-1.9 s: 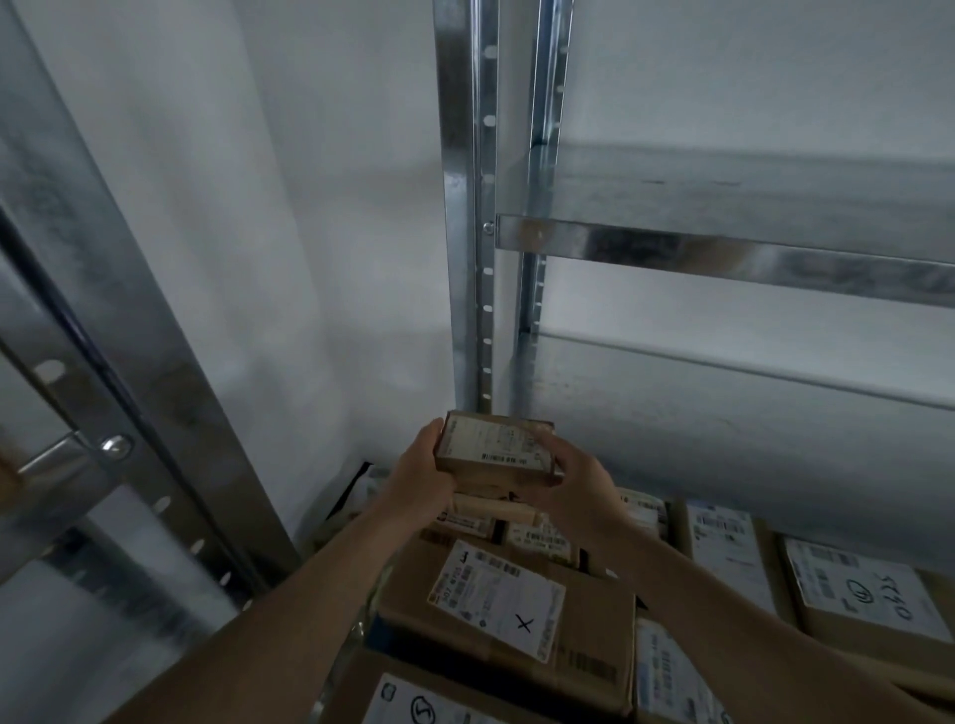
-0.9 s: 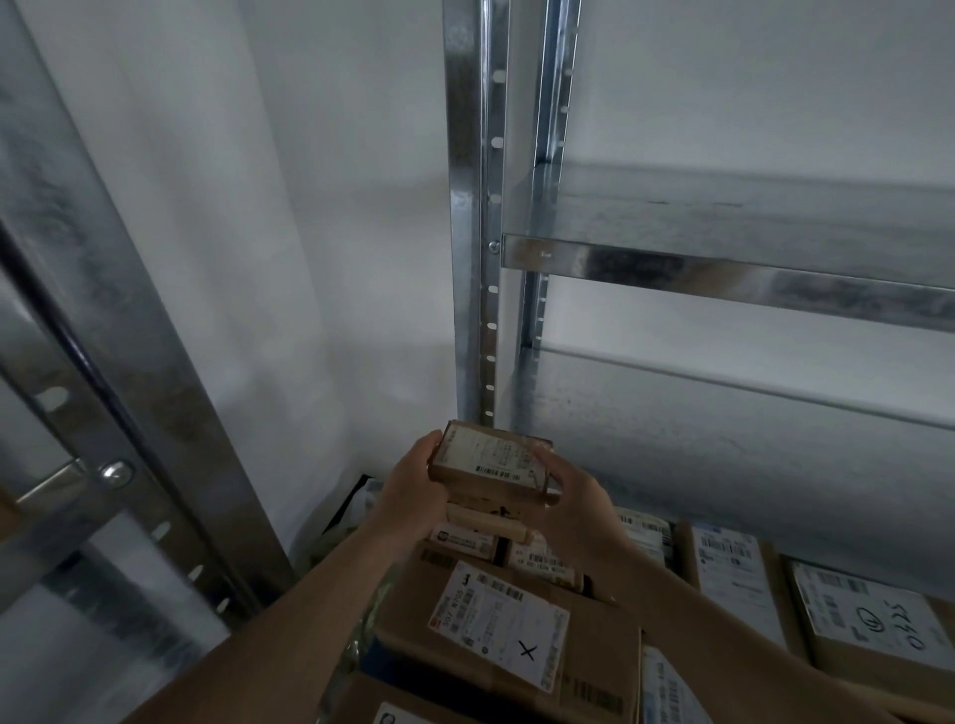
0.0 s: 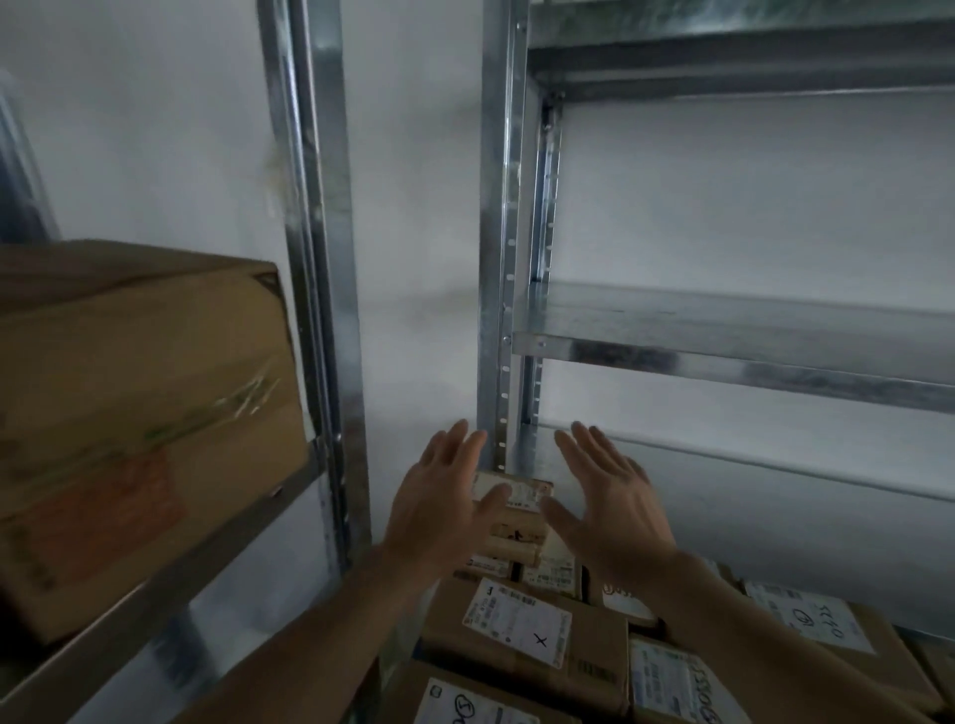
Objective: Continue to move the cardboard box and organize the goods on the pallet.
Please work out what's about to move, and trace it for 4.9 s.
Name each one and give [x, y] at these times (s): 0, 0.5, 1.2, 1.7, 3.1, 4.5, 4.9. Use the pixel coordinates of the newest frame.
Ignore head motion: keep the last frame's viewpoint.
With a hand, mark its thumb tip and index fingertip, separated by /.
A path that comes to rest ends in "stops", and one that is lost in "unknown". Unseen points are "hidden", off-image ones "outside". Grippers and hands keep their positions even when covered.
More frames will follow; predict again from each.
left hand: [507, 478]/[480, 419] [519, 509]/[467, 411] unknown
right hand: [537, 488]/[559, 417] [558, 500]/[556, 403] unknown

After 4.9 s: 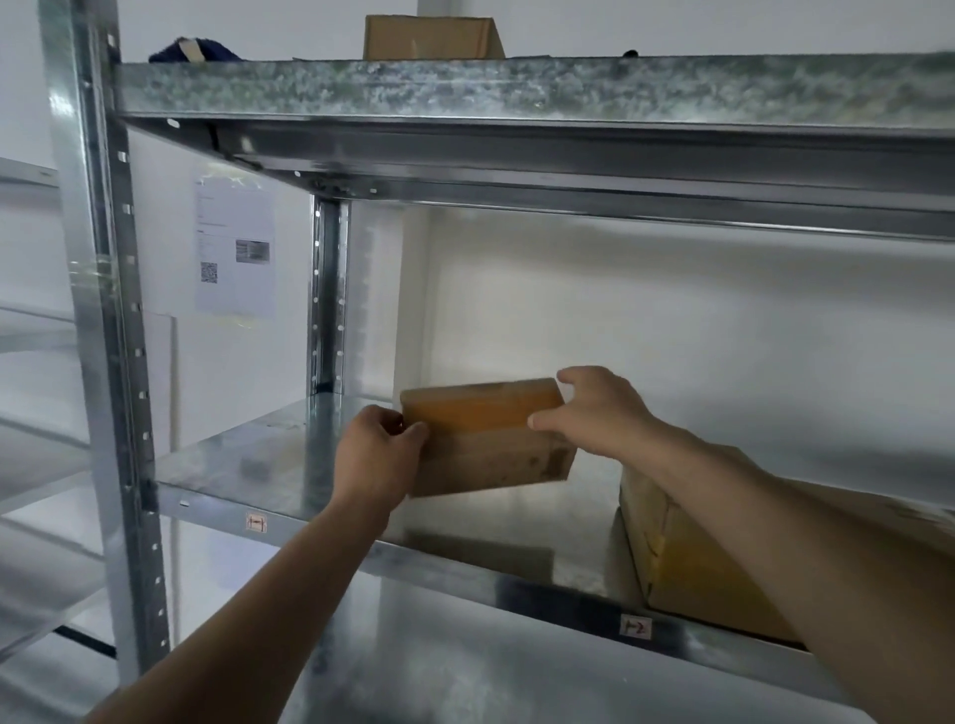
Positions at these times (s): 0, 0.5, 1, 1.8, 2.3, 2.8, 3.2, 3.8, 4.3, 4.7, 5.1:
flat cardboard box with orange tape: [485, 437] [690, 390] outside hidden hidden hidden hidden hidden hidden hidden hidden
left hand: [420, 423]/[414, 425] [581, 333]/[565, 369] outside unknown
right hand: [529, 416]/[552, 378] [748, 403]/[790, 341] outside unknown

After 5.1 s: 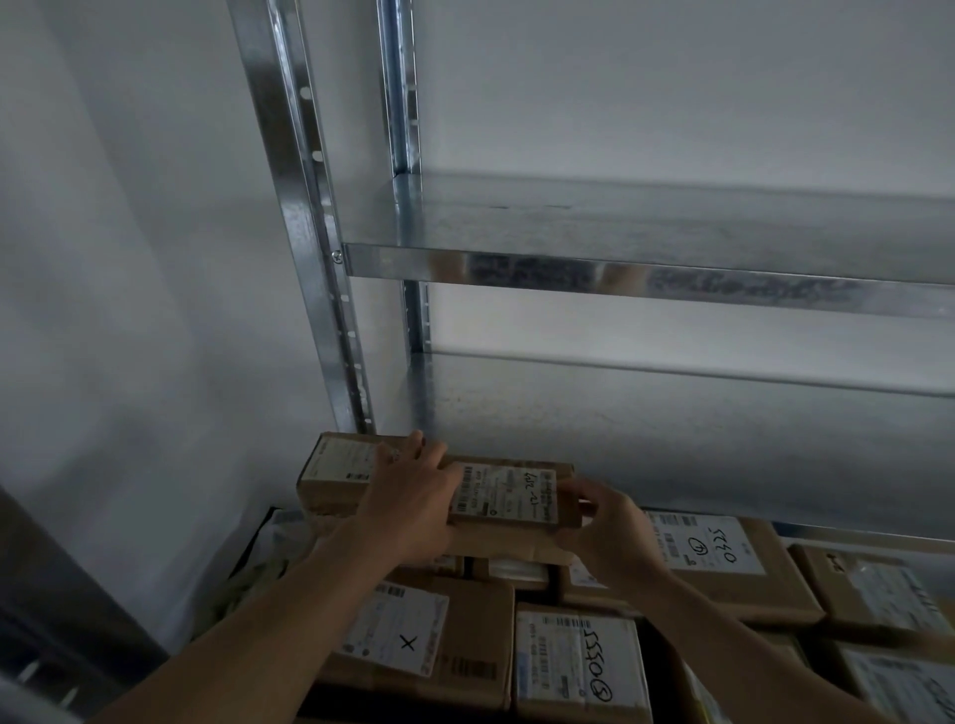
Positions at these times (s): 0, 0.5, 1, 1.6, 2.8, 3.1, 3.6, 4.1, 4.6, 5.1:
left hand: [451, 523]/[452, 488] [459, 521]/[453, 480] [501, 540]/[430, 444] unknown
right hand: [550, 532]/[549, 486] [553, 513]/[550, 470] [573, 550]/[559, 415] unknown

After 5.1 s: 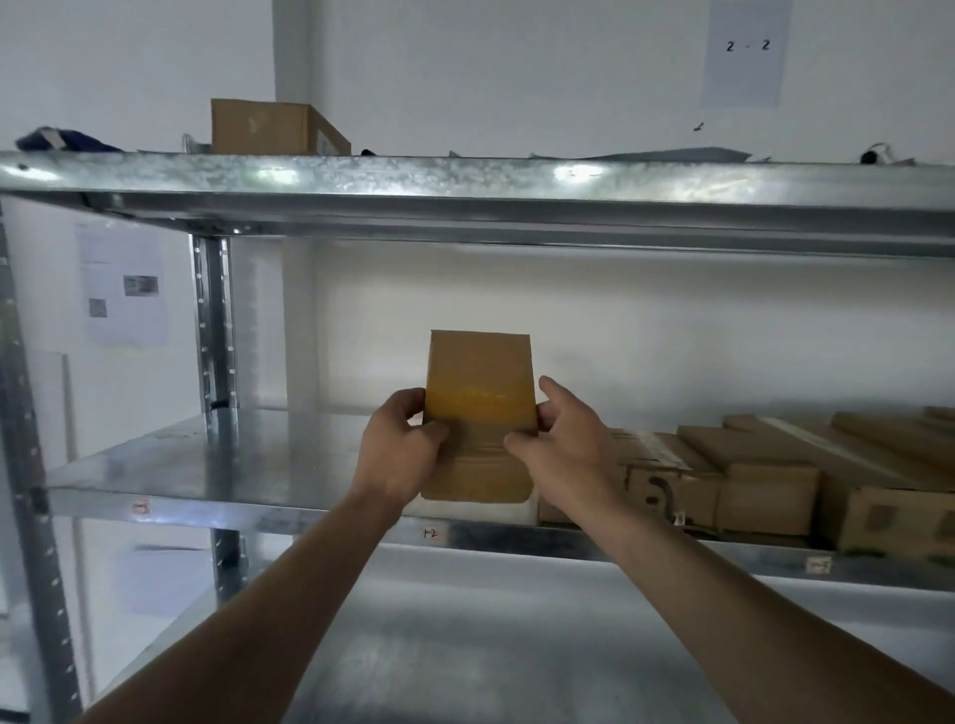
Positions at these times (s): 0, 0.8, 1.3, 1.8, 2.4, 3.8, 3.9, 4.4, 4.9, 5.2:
cardboard box with yellow tape: [479, 417] outside hidden hidden hidden hidden hidden hidden hidden hidden
left hand: [441, 426]/[443, 391] outside outside outside unknown
right hand: [503, 426]/[525, 374] outside unknown

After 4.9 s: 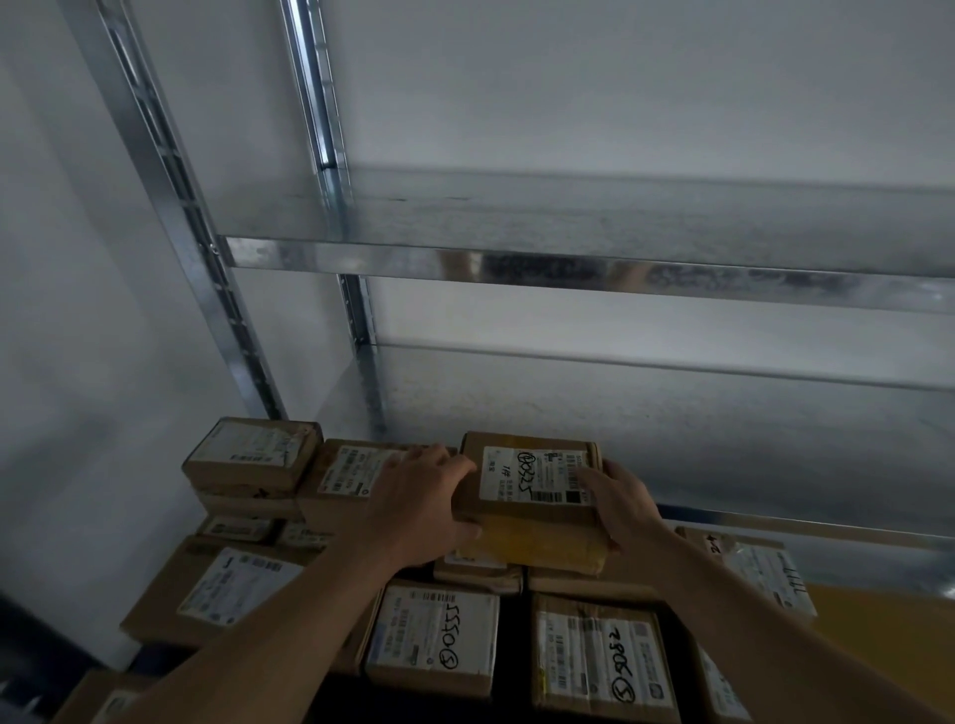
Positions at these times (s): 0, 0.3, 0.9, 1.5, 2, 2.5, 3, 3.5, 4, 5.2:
left hand: [487, 525]/[476, 462] [486, 507]/[462, 444] [356, 534]/[242, 413] unknown
right hand: [575, 467]/[571, 475] [576, 434]/[609, 411] [429, 529]/[432, 374] unknown

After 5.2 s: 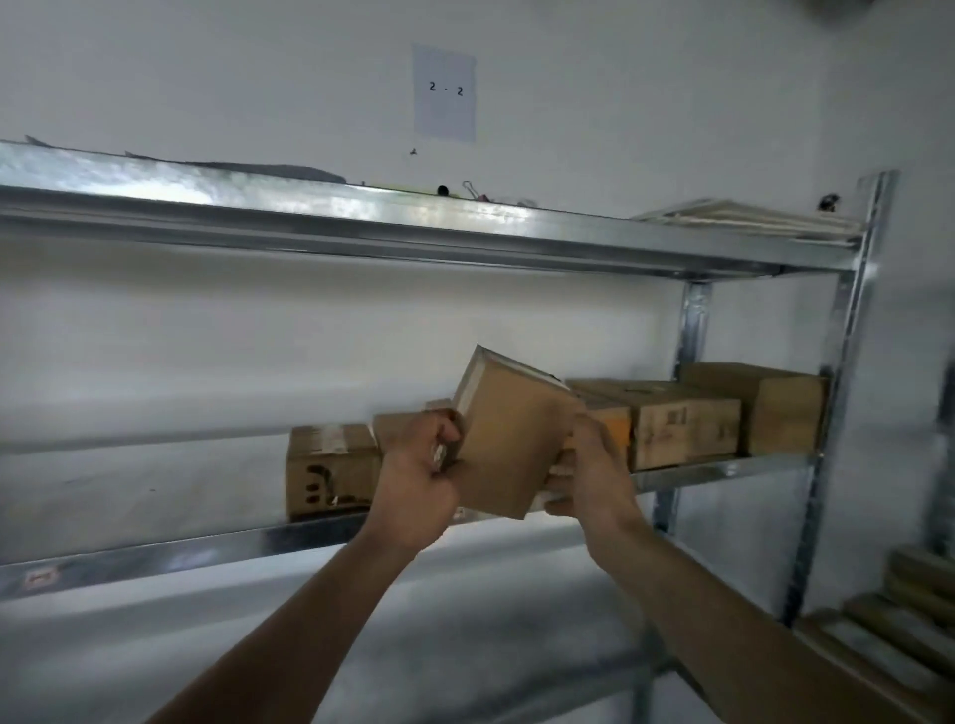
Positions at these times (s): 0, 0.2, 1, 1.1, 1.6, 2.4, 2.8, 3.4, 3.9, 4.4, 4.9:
plain cardboard box with numbered label: [510, 434] [617, 452] outside outside outside outside outside outside outside outside outside
left hand: [454, 478]/[458, 453] [592, 467]/[573, 490] [945, 579]/[919, 511] outside outside outside outside outside outside outside outside
right hand: [569, 403]/[553, 416] [718, 425]/[680, 450] outside outside outside outside outside outside outside outside outside

